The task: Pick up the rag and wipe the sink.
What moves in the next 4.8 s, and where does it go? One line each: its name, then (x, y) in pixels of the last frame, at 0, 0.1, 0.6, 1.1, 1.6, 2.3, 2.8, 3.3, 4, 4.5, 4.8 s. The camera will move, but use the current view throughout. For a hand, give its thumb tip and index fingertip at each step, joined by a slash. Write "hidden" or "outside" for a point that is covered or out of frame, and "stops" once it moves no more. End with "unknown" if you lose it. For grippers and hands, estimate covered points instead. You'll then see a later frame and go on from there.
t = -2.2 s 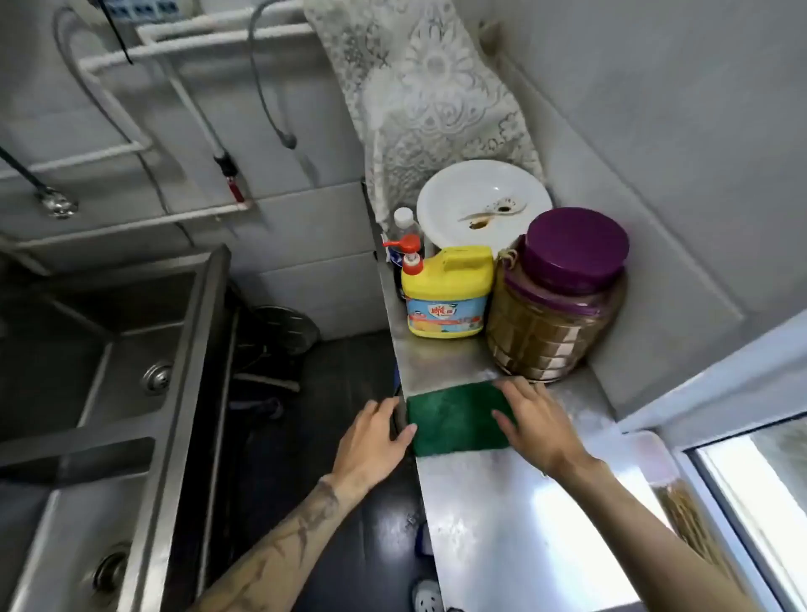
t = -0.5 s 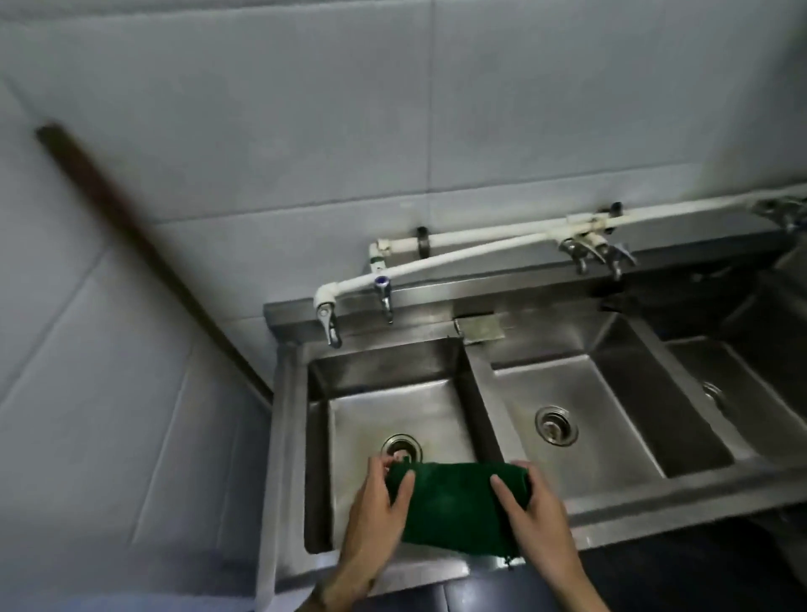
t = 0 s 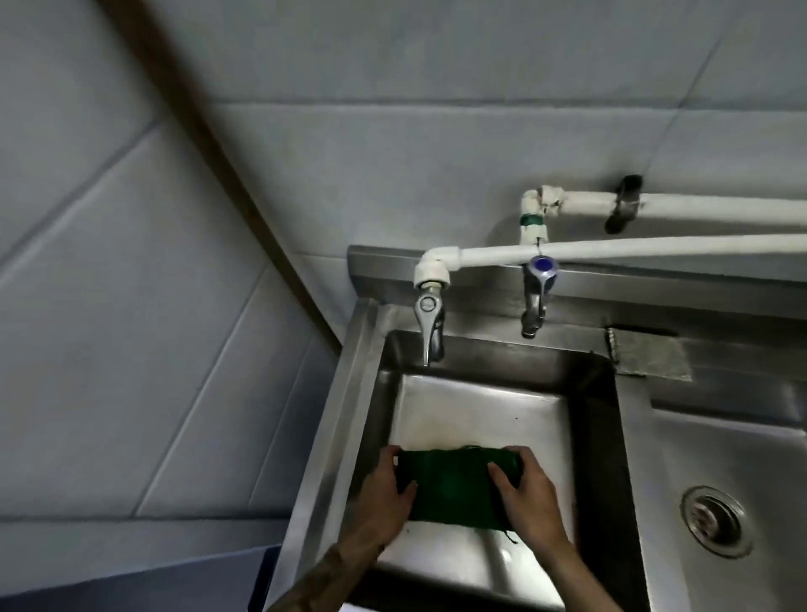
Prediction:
green rag: (458, 486) (453, 466) (449, 416) (445, 415) (439, 416) (434, 418) (424, 439) (429, 503) (482, 534) (512, 539) (518, 513)
left hand: (411, 484)/(404, 451) (412, 465)/(404, 436) (413, 419)/(405, 391) (373, 426)/(369, 387) stops
right hand: (490, 470)/(499, 461) (482, 453)/(488, 444) (470, 414)/(481, 405) (429, 431)/(433, 416) (414, 410)/(424, 409) (405, 417)/(417, 392) (393, 442)/(404, 418) (392, 522)/(390, 485) (474, 569)/(460, 530) (502, 565)/(492, 522) (500, 521)/(501, 482)

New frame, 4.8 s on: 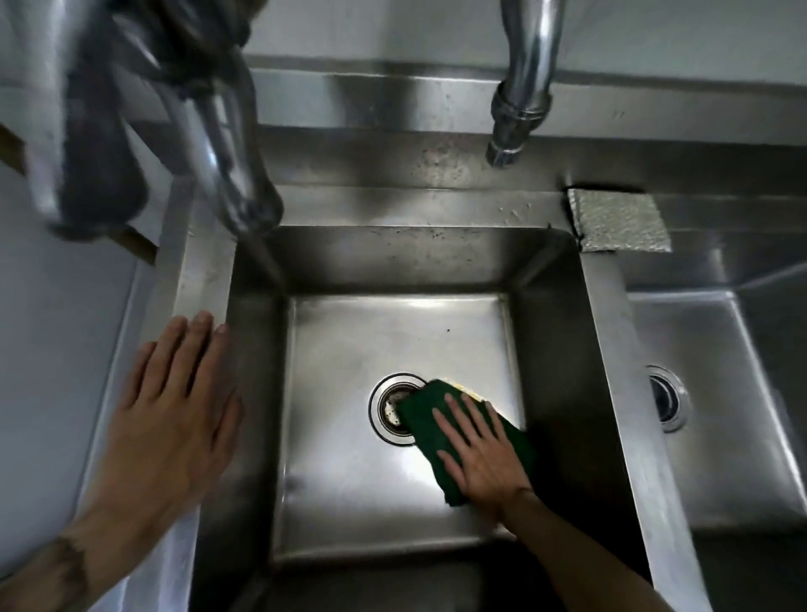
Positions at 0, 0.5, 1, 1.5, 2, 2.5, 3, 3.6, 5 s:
green rag: (463, 442) (473, 425) (475, 346) (398, 349) (449, 351) (387, 407) (452, 435) (437, 506) (612, 486)
left hand: (232, 390)/(211, 330) (232, 394)/(210, 332) (237, 394)/(214, 331) (237, 392)/(215, 332) (236, 390)/(211, 332) (238, 391)/(213, 331) (235, 391)/(211, 330) (236, 393)/(209, 330) (466, 418)/(453, 362)
right hand: (443, 457)/(440, 411) (450, 433)/(462, 392) (450, 338)/(473, 311) (363, 353)/(377, 318) (412, 344)/(430, 314) (376, 425)/(374, 384) (459, 452)/(461, 428) (432, 523)/(434, 470) (640, 523)/(642, 489)

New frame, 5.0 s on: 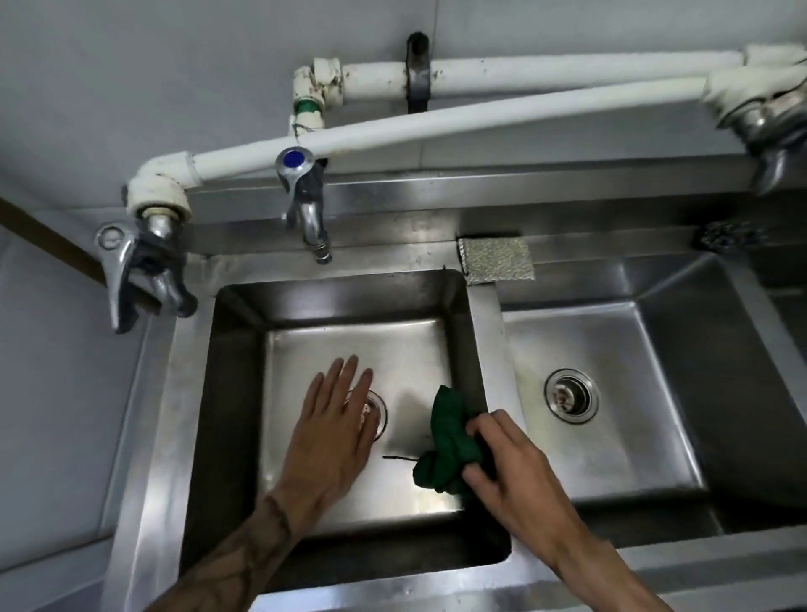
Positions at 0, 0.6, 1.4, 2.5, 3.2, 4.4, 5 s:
green rag: (450, 444) (576, 356) (516, 349) (508, 349) (516, 384) (624, 357) (623, 378)
left hand: (371, 409)/(366, 371) (537, 343)/(506, 320) (516, 348)/(497, 310) (517, 346)/(497, 310) (517, 347)/(496, 310) (523, 346)/(497, 310) (525, 345)/(497, 310)
right hand: (469, 467)/(466, 443) (589, 364)/(592, 350) (510, 363)/(506, 333) (494, 347)/(489, 328) (507, 390)/(501, 363) (626, 345)/(627, 328) (616, 362)/(613, 338)

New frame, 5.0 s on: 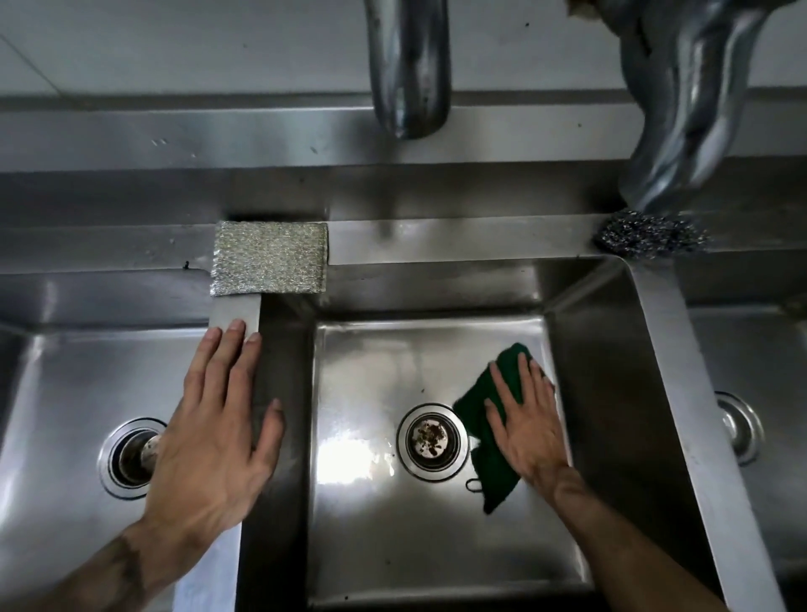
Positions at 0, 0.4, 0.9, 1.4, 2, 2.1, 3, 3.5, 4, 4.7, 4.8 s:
green rag: (502, 425) (493, 503) (393, 504) (362, 548) (516, 495) (514, 498) (524, 503) (387, 535) (361, 533) (500, 510) (556, 495)
left hand: (275, 401)/(251, 339) (275, 404)/(248, 337) (274, 402)/(247, 336) (275, 402)/(247, 337) (277, 402)/(250, 336) (276, 402)/(248, 336) (274, 400)/(246, 334) (273, 402)/(244, 336) (272, 404)/(246, 340) (409, 450)/(385, 413) (485, 450)/(459, 408)
right hand: (495, 402)/(501, 366) (484, 511)/(479, 463) (370, 502)/(365, 455) (356, 578)/(335, 544) (503, 500)/(503, 450) (495, 509)/(498, 454) (512, 505)/(520, 454) (376, 553)/(358, 509) (381, 533)/(406, 475) (503, 493)/(514, 475) (564, 487)/(571, 468)

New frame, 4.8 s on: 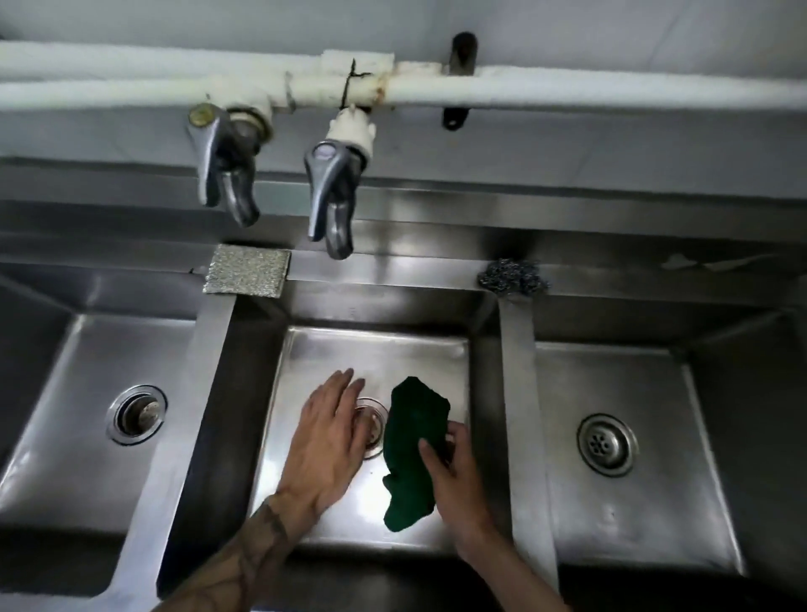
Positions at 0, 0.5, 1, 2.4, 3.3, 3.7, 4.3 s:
green rag: (415, 450) (605, 408) (567, 379) (559, 388) (633, 386) (542, 422) (568, 509)
left hand: (365, 410)/(359, 385) (529, 388)/(518, 350) (550, 354)/(527, 320) stops
right hand: (421, 445)/(429, 434) (646, 391)/(644, 375) (585, 359)/(585, 350) (563, 383)/(562, 358) (631, 384)/(635, 368) (544, 437)/(526, 409) (555, 532)/(528, 511)

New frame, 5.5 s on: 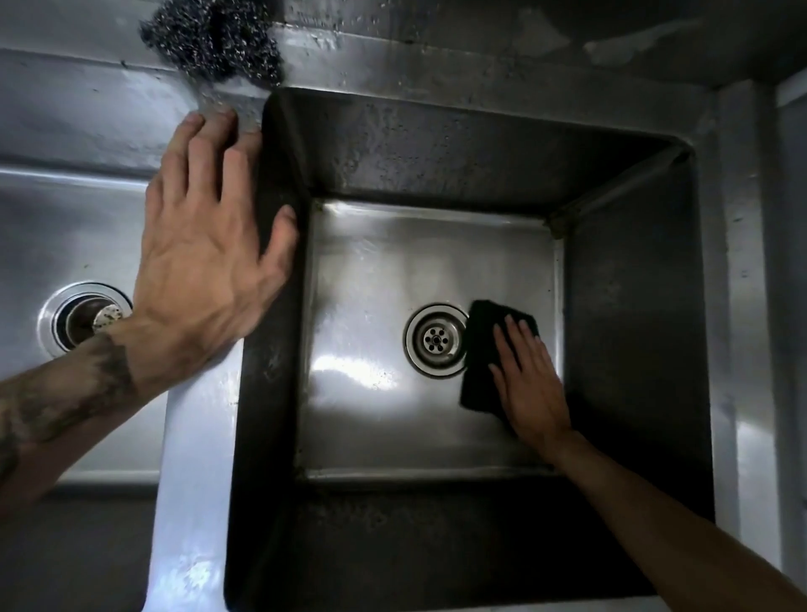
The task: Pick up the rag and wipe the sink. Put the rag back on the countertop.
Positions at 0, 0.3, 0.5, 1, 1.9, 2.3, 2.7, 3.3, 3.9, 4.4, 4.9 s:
green rag: (496, 356) (513, 283) (515, 317) (406, 434) (502, 424) (522, 456) (443, 472) (364, 403) (80, 438) hidden hidden
left hand: (285, 206)/(243, 129) (285, 207)/(243, 128) (285, 206)/(243, 127) (284, 206)/(241, 127) (283, 206)/(240, 121) (279, 203)/(233, 117) (273, 203)/(232, 123) (272, 335)/(274, 330) outside unknown
right hand: (495, 365)/(501, 329) (514, 286)/(524, 259) (516, 328)/(516, 297) (390, 456)/(363, 432) (542, 466)/(494, 408) (553, 468)/(521, 432) (452, 477)/(450, 451) (400, 395)/(371, 350) (202, 448)/(160, 258) unknown

